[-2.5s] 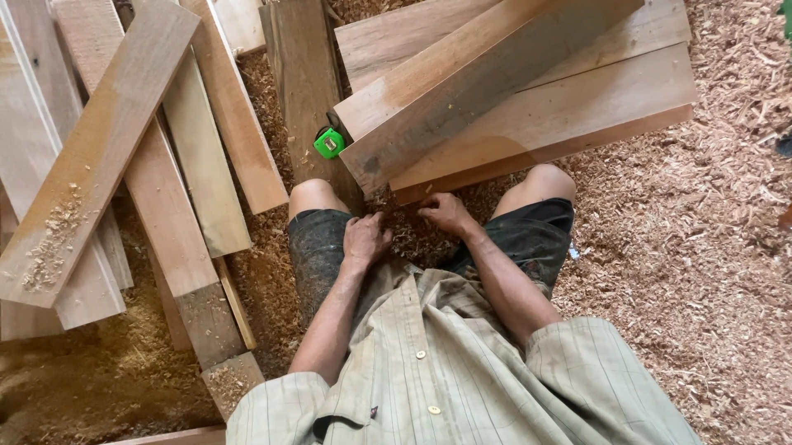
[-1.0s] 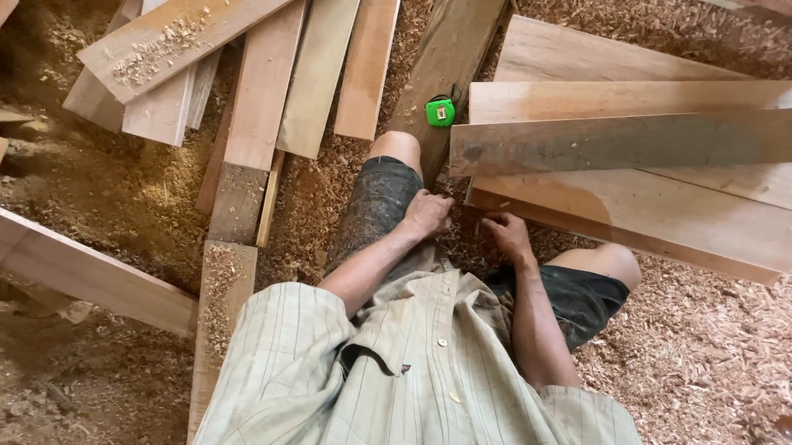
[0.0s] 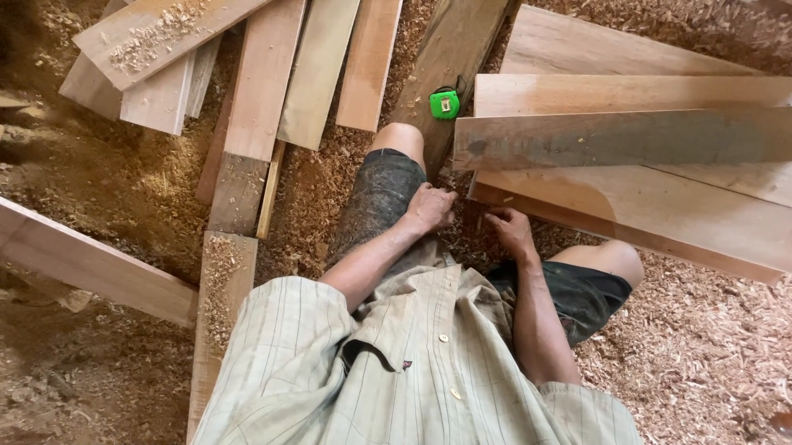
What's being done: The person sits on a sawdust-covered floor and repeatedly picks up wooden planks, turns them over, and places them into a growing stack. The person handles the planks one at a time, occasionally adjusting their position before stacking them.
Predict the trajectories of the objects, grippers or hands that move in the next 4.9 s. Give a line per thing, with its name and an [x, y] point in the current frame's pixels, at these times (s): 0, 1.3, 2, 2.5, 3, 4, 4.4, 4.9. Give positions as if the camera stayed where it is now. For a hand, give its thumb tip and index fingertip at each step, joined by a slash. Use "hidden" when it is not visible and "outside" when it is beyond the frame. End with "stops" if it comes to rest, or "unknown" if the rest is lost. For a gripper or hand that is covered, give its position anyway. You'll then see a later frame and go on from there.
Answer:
left hand: [452, 213]/[452, 204] [450, 212]/[449, 202] [453, 214]/[450, 201] [455, 214]/[449, 202] [452, 213]/[449, 204] [452, 213]/[451, 200] [456, 213]/[452, 203] [462, 190]/[460, 154]
right hand: [484, 214]/[490, 211] [486, 212]/[491, 208] [488, 213]/[492, 208] [487, 212]/[492, 208] [486, 212]/[491, 208] [490, 210]/[493, 208] [538, 202]/[551, 198] [562, 199]/[573, 196]

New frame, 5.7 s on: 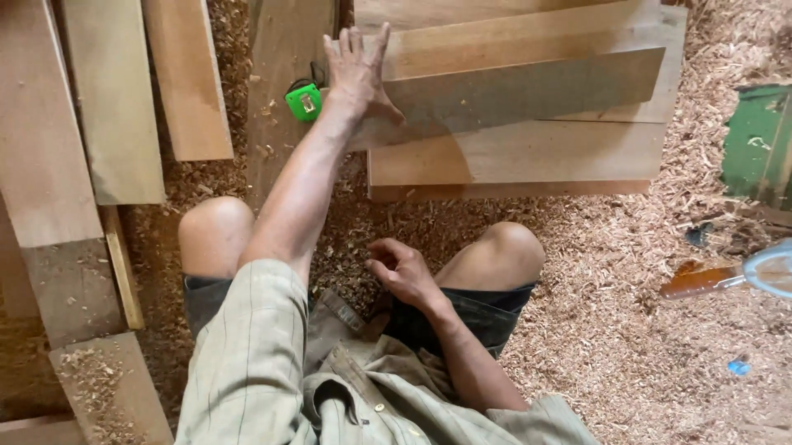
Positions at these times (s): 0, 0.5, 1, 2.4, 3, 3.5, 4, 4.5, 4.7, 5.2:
pair of planks, one dark grey and one light tan: [501, 77] [463, 109] [441, 129] [527, 115] [572, 114] [548, 103] [518, 114] [525, 143] [532, 145] [553, 115]
left hand: [402, 123]/[387, 21] [408, 196]/[385, 149] [418, 224]/[398, 187] [441, 224]/[416, 177] [387, 221]/[381, 201] [383, 220]/[379, 202] stops
right hand: [368, 260]/[368, 248] [437, 206]/[441, 206] [462, 190]/[449, 189] [464, 179]/[467, 196] [562, 156]/[547, 160] [551, 147]/[532, 151] [526, 151]/[511, 157] [528, 172]/[512, 175] [533, 179]/[517, 179] [549, 127]/[545, 112]

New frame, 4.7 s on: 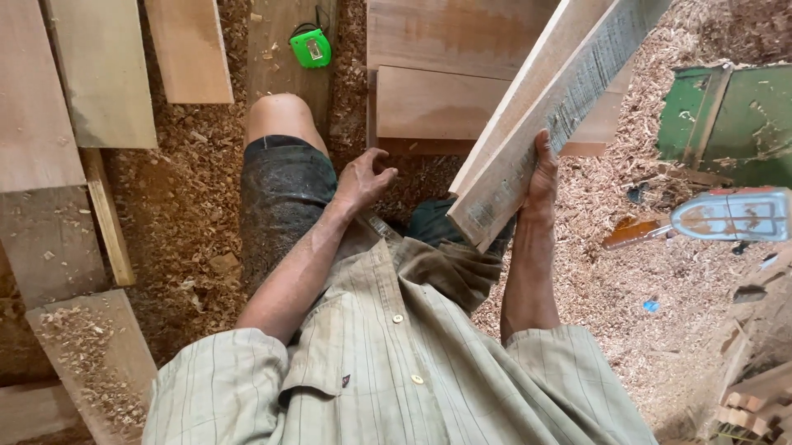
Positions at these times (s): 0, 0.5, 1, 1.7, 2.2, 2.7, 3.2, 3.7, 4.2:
pair of planks, one dark grey and one light tan: [564, 91] [573, 67] [567, 73] [556, 78] [550, 82] [542, 93] [538, 69] [522, 66] [524, 69]
right hand: [544, 130]/[526, 131] [560, 83]/[548, 72] [557, 75]/[540, 83] [545, 92]/[529, 97] [541, 98]/[523, 104] [526, 122]/[516, 128] [535, 93]/[526, 103] [521, 93]/[514, 100] [526, 85]/[518, 88]

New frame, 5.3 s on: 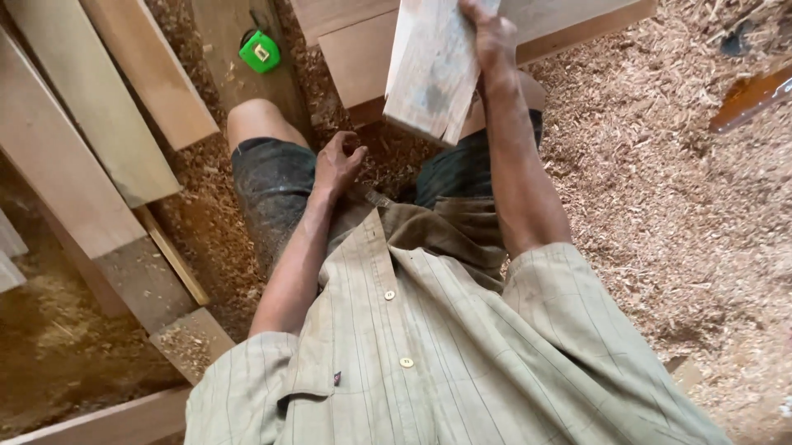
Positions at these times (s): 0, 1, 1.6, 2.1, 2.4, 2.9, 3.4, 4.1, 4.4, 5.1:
pair of planks, one dark grey and one light tan: [439, 40] [462, 30] [459, 30] [462, 16] [469, 16] [469, 17] [458, 20] [455, 5] outside outside
left hand: [362, 145]/[354, 135] [361, 151]/[352, 140] [362, 152]/[352, 141] [361, 151]/[352, 141] [362, 153]/[352, 142] [362, 153]/[353, 142] [363, 154]/[354, 141] [361, 155]/[353, 142] [362, 155]/[353, 142] [360, 162]/[349, 144]
right hand: outside/[456, 13] outside outside outside outside/[490, 1] outside outside outside outside [429, 66]/[447, 74]

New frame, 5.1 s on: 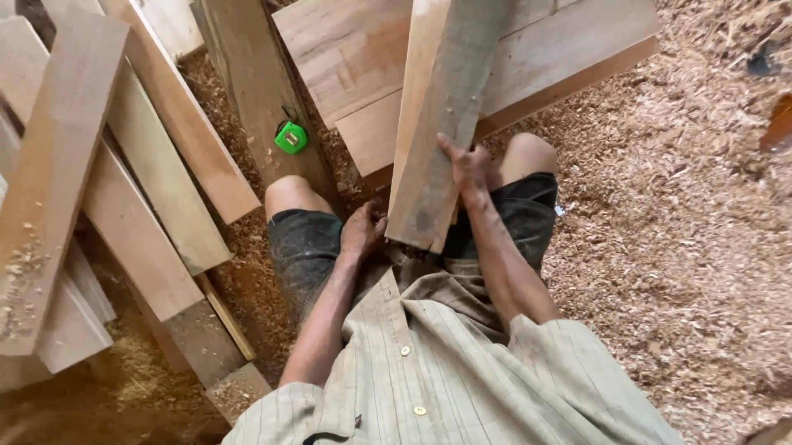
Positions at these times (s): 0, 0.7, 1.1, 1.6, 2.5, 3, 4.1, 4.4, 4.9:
right hand: [433, 135]/[454, 137] [406, 130]/[438, 148] [407, 130]/[434, 148] [409, 130]/[433, 148] [412, 127]/[443, 146] [409, 127]/[438, 145] [411, 130]/[432, 148] [411, 129]/[435, 147] [410, 129]/[441, 145]

